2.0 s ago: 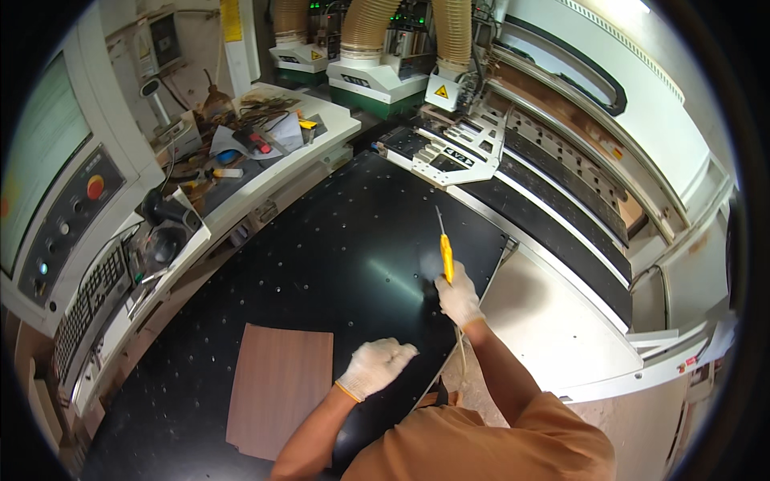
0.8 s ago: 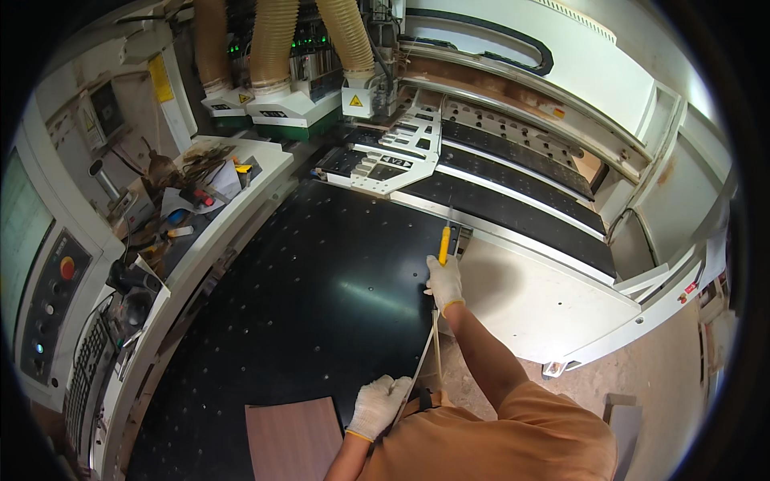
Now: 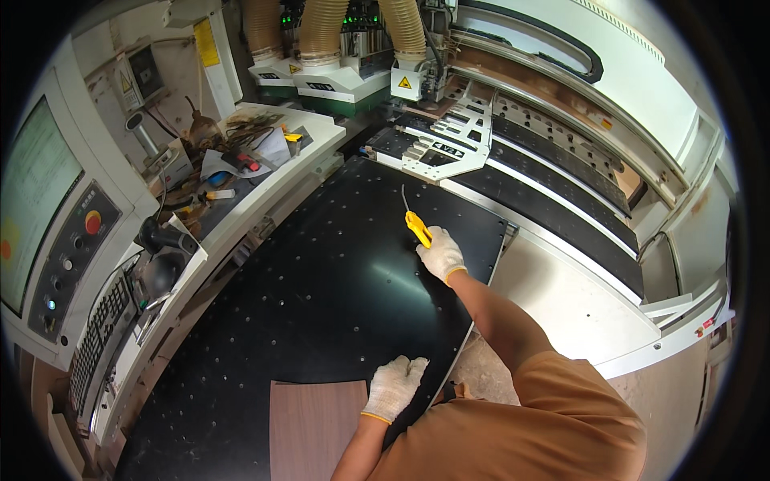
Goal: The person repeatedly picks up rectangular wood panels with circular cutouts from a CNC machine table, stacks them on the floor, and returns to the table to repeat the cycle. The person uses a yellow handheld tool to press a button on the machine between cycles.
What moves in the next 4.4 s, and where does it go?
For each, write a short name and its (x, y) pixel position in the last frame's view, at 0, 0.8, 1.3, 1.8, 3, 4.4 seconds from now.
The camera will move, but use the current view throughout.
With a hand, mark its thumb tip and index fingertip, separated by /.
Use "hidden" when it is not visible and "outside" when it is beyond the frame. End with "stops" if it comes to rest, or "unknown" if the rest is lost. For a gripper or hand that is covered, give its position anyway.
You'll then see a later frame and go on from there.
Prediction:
yellow air blow gun: (417, 227) (416, 226) (416, 225) (415, 224) (415, 224) (517, 243)
right hand: (421, 247)/(431, 235) (419, 245)/(428, 234) (419, 244)/(428, 233) (418, 242)/(427, 231) (417, 242)/(427, 231) (521, 250)/(511, 258)

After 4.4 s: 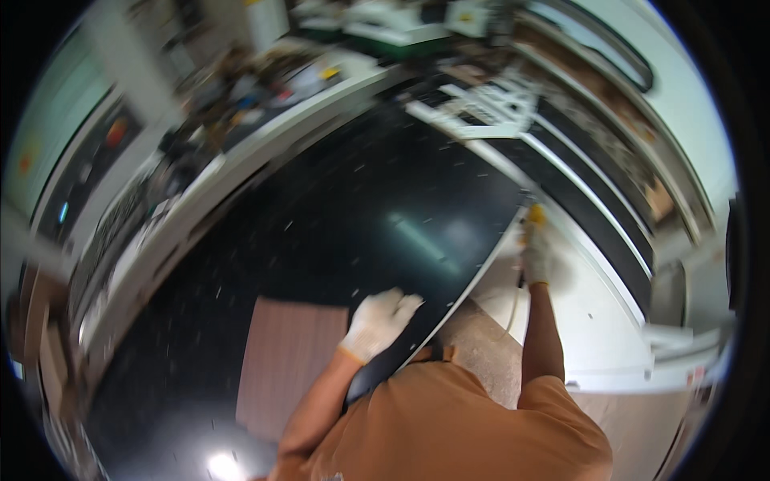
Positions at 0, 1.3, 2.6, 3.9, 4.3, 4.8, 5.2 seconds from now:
wood panel with circular cutout: hidden (370, 118) (426, 262) (394, 255) (376, 250) (374, 298) (368, 349)
plain brown wood panel: (289, 367) (276, 376) (383, 154) (395, 110) (397, 111) (415, 126) (415, 126)
left hand: (417, 299)/(399, 314) (252, 431)/(261, 429) (437, 283)/(418, 274) (352, 311)/(363, 334) (410, 302)/(403, 343) (372, 364)/(384, 400) (365, 390)/(388, 398)
right hand: (537, 225)/(526, 232) (316, 262)/(306, 246) (393, 152)/(393, 155) (383, 135)/(393, 113) (387, 130)/(398, 113) (419, 273)/(407, 233) (396, 395)/(356, 390)

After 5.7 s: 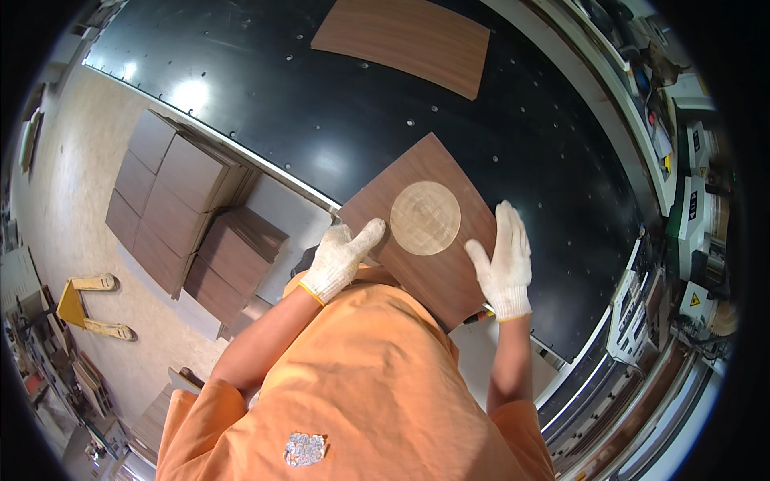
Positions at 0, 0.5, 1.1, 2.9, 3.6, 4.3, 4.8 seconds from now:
wood panel with circular cutout: (427, 228) (296, 158) (232, 67) hidden hidden (232, 48) (232, 48)
plain brown wood panel: (403, 42) (403, 42) (474, 95) hidden hidden (502, 152) (502, 152)
stack of brown wood panels: hidden hidden hidden (261, 240) (277, 251) (285, 289) (278, 308)
left hand: (375, 220)/(369, 242) (308, 204)/(306, 232) (220, 98)/(194, 113) (298, 277)/(298, 273) (299, 274)/(293, 271) (328, 230)/(328, 219) (370, 192)/(365, 177)
right hand: (472, 243)/(500, 206) (366, 139)/(377, 104) (446, 144)/(478, 124) (235, 194)/(238, 194) (264, 199)/(274, 202) (318, 256)/(316, 244) (371, 296)/(354, 280)

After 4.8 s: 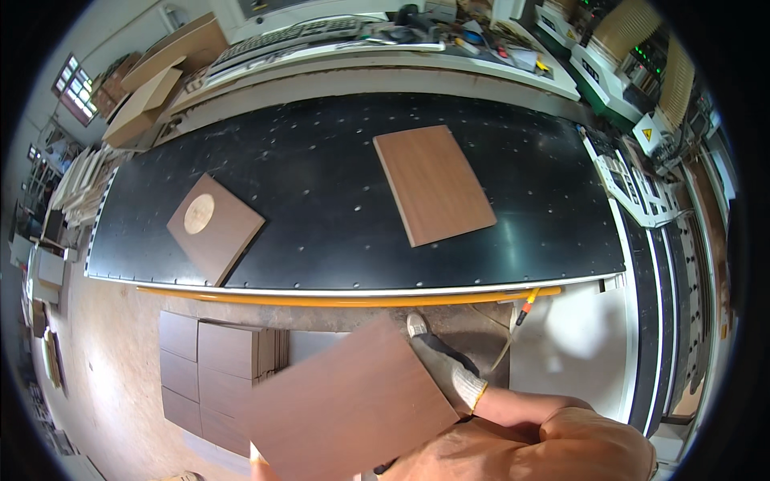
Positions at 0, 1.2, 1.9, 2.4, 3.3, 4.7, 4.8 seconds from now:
stack of brown wood panels: (351, 403) (418, 173) (409, 170) stops
left hand: (370, 279)/(362, 273) (450, 161)/(442, 155) (462, 153)/(444, 155) (462, 155)/(444, 157) (460, 155)/(442, 155) (439, 149)/(423, 151) (440, 145)/(422, 148)
right hand: (414, 342)/(396, 343) (425, 36)/(428, 18) (390, 44)/(391, 35) (389, 45)/(389, 36) (392, 43)/(390, 36) (379, 37)/(383, 32) (386, 39)/(391, 28)

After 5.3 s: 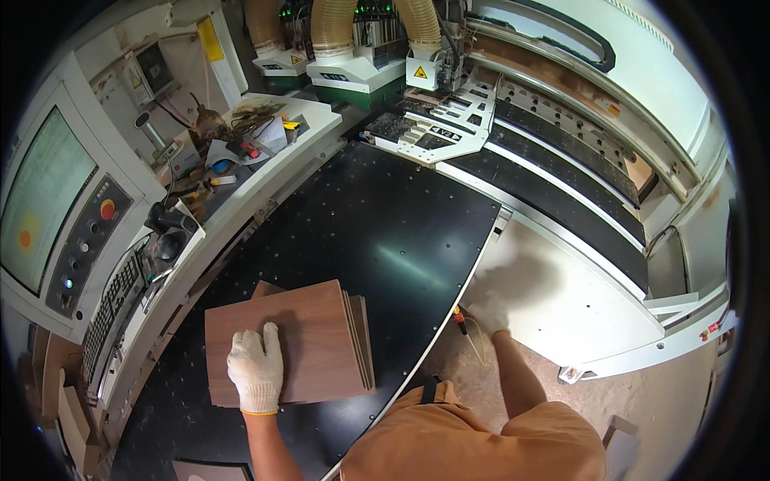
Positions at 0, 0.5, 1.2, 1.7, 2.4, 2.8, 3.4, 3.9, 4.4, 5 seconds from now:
yellow air blow gun: hidden (484, 276) (447, 240) (415, 198) (403, 200) stops
left hand: (269, 327)/(261, 347) (266, 328)/(260, 349) (457, 301)/(430, 313) (443, 304)/(418, 314) (444, 308)/(420, 316) (442, 308)/(418, 317) (447, 305)/(424, 304) (459, 295)/(425, 301) (442, 305)/(415, 312) (442, 307)/(416, 315)
right hand: (470, 300)/(488, 289) (477, 297)/(475, 302) (453, 273)/(452, 242) (419, 221)/(426, 199) (410, 225)/(418, 203) stops

